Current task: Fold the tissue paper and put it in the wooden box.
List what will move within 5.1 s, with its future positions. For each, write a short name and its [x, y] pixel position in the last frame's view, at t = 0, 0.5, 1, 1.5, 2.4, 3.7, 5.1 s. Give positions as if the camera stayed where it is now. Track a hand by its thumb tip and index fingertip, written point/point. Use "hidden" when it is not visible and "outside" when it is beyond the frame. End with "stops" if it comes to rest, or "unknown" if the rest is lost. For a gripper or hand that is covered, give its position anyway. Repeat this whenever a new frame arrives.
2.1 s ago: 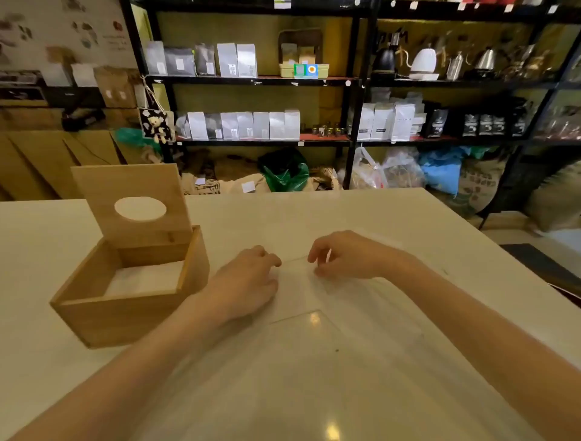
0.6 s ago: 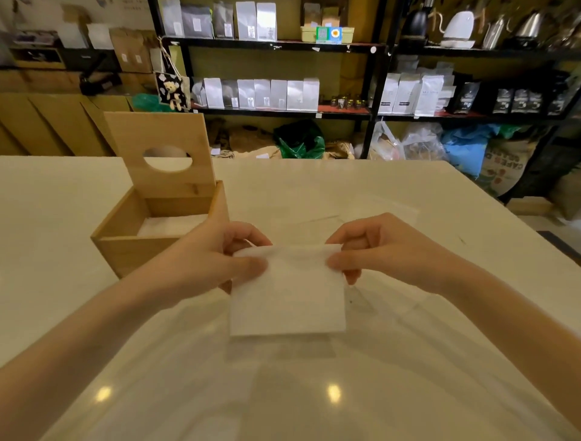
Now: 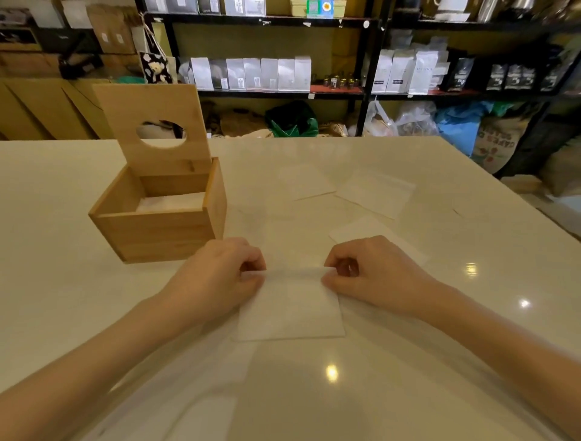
white tissue sheet: [377, 235] [377, 235] [377, 235] [386, 241] [290, 302] [291, 307] [291, 307]
white tissue sheet: [305, 182] [305, 182] [305, 182] [305, 182] [305, 182] [305, 182] [295, 195]
left hand: [266, 272]/[272, 273] [372, 211]/[380, 205] [381, 218]/[385, 213] [369, 210]/[367, 208] [259, 265]/[265, 260] [315, 165]/[316, 165] [299, 170]/[303, 167]
right hand: [324, 274]/[323, 273] [418, 252]/[420, 257] [411, 250]/[416, 261] [408, 238]/[407, 234] [318, 265]/[312, 277] [343, 190]/[342, 191] [322, 186]/[320, 182]

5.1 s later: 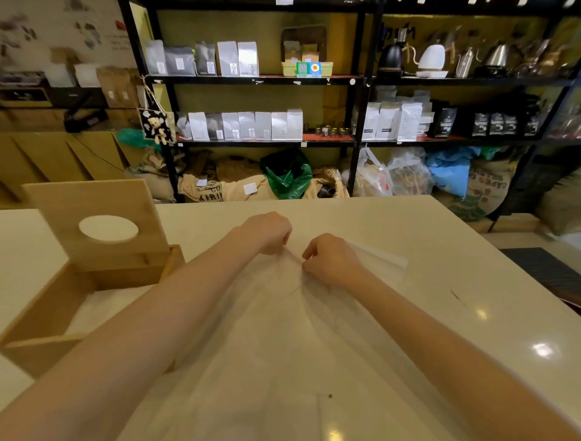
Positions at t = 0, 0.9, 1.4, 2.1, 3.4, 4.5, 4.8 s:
white tissue sheet: [275, 271] [280, 341] [273, 427] [269, 424] stops
white tissue sheet: [379, 271] [379, 271] [379, 271] [379, 271] [368, 278] [297, 314] [257, 429]
left hand: [280, 242]/[284, 238] [229, 326]/[240, 329] [217, 421]/[228, 418] [245, 404]/[258, 373] [360, 247]/[363, 247] [271, 253]/[282, 244] [219, 352]/[227, 350]
right hand: [304, 262]/[302, 256] [301, 301]/[293, 304] [287, 410]/[287, 419] [299, 393]/[301, 363] [393, 258]/[389, 258] [333, 259]/[323, 264] [297, 350]/[286, 358]

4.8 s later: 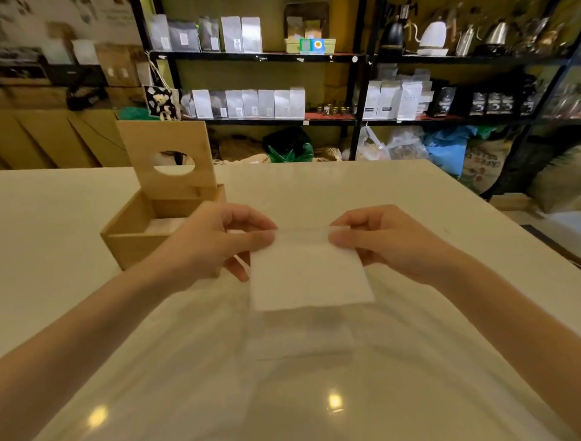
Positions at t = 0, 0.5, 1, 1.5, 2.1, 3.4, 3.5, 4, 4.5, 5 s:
white tissue sheet: [309, 269] [301, 321] [298, 321] [300, 325] [237, 272] [190, 233] [191, 235] [183, 234] [186, 234] [192, 239]
left hand: [275, 235]/[282, 231] [273, 288]/[275, 289] [265, 296]/[271, 261] [274, 296]/[278, 285] [196, 263]/[201, 245] [163, 207]/[157, 212] [164, 208]/[159, 213] [162, 206]/[156, 209] [163, 235]/[173, 214] [162, 243]/[168, 224]
right hand: [328, 237]/[321, 241] [319, 287]/[317, 291] [326, 294]/[316, 267] [323, 305]/[317, 293] [260, 239]/[259, 241] [213, 203]/[215, 214] [215, 203]/[217, 214] [206, 203]/[206, 206] [181, 226]/[191, 204] [192, 239]/[204, 224]

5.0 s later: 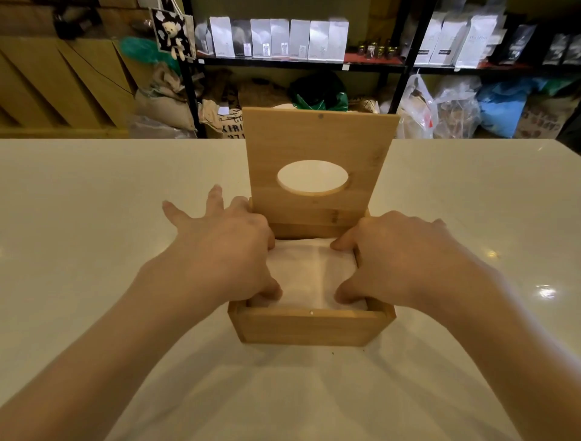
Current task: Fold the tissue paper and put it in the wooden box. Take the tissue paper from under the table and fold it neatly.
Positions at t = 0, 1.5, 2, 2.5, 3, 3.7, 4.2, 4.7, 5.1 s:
white tissue sheet: [310, 273] [330, 303] stops
left hand: [281, 287]/[271, 246] [413, 396]/[376, 284] unknown
right hand: [333, 290]/[330, 256] [440, 361]/[449, 276] outside unknown

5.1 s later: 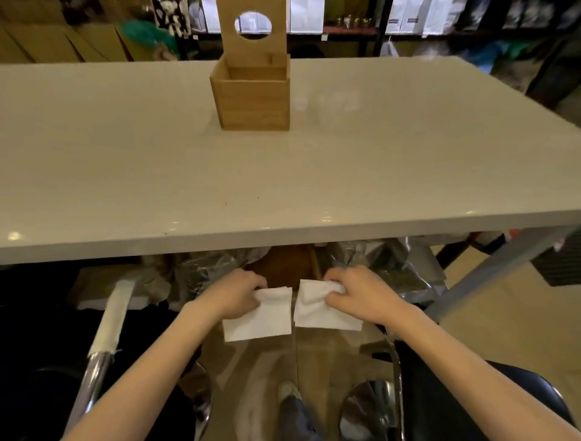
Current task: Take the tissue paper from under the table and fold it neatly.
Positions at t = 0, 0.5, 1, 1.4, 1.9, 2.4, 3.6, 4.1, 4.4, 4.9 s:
stack of white tissues: [260, 315] [190, 245] [257, 85] [273, 78] [265, 24] [239, 25] outside [337, 19] [334, 32] [336, 30]
stack of white tissues: [325, 306] [356, 225] [338, 118] [334, 121] [328, 125] [328, 125] [328, 125] [328, 125] [328, 125] hidden
left hand: [261, 299]/[269, 297] [258, 212]/[250, 223] [257, 141]/[258, 148] [260, 143]/[265, 138] [259, 139]/[261, 120] [251, 153]/[249, 144] outside [318, 103]/[323, 101] [313, 123]/[315, 120] [323, 103]/[325, 99]
right hand: [324, 293]/[322, 290] [349, 194]/[342, 204] [331, 135]/[340, 140] [322, 133]/[320, 135] [269, 116]/[249, 108] [265, 144]/[252, 128] outside [352, 99]/[346, 103] [345, 116]/[341, 119] [344, 111]/[341, 92]

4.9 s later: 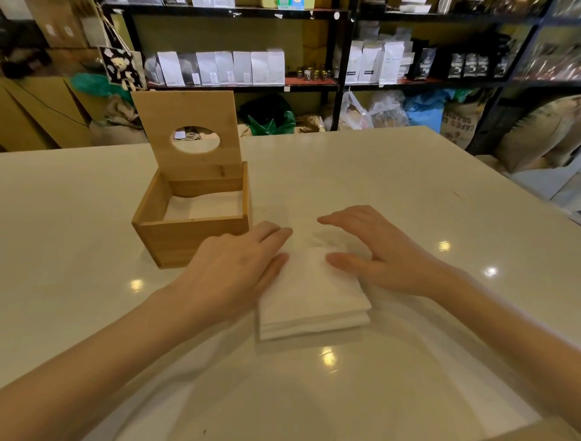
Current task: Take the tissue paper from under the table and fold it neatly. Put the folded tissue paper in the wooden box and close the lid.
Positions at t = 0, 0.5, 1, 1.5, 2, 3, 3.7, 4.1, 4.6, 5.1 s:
stack of white tissues: [310, 289] [311, 294] [310, 304] [217, 208] [192, 189] [204, 217] [204, 224] [197, 218] [203, 224] [203, 225]
left hand: [293, 255]/[295, 229] [295, 281]/[290, 266] [293, 282]/[284, 271] [180, 181]/[194, 177] [171, 167]/[165, 170] [183, 195]/[182, 194] [184, 199]/[173, 201] [183, 223]/[179, 192] [180, 245]/[177, 207] [189, 222]/[189, 200]
right hand: [323, 256]/[314, 217] [323, 289]/[312, 262] [320, 285]/[314, 262] [250, 196]/[248, 188] [217, 169]/[226, 159] [219, 192]/[227, 197] [226, 200]/[236, 201] [214, 210]/[210, 181] [228, 236]/[227, 199] [200, 205]/[203, 185]

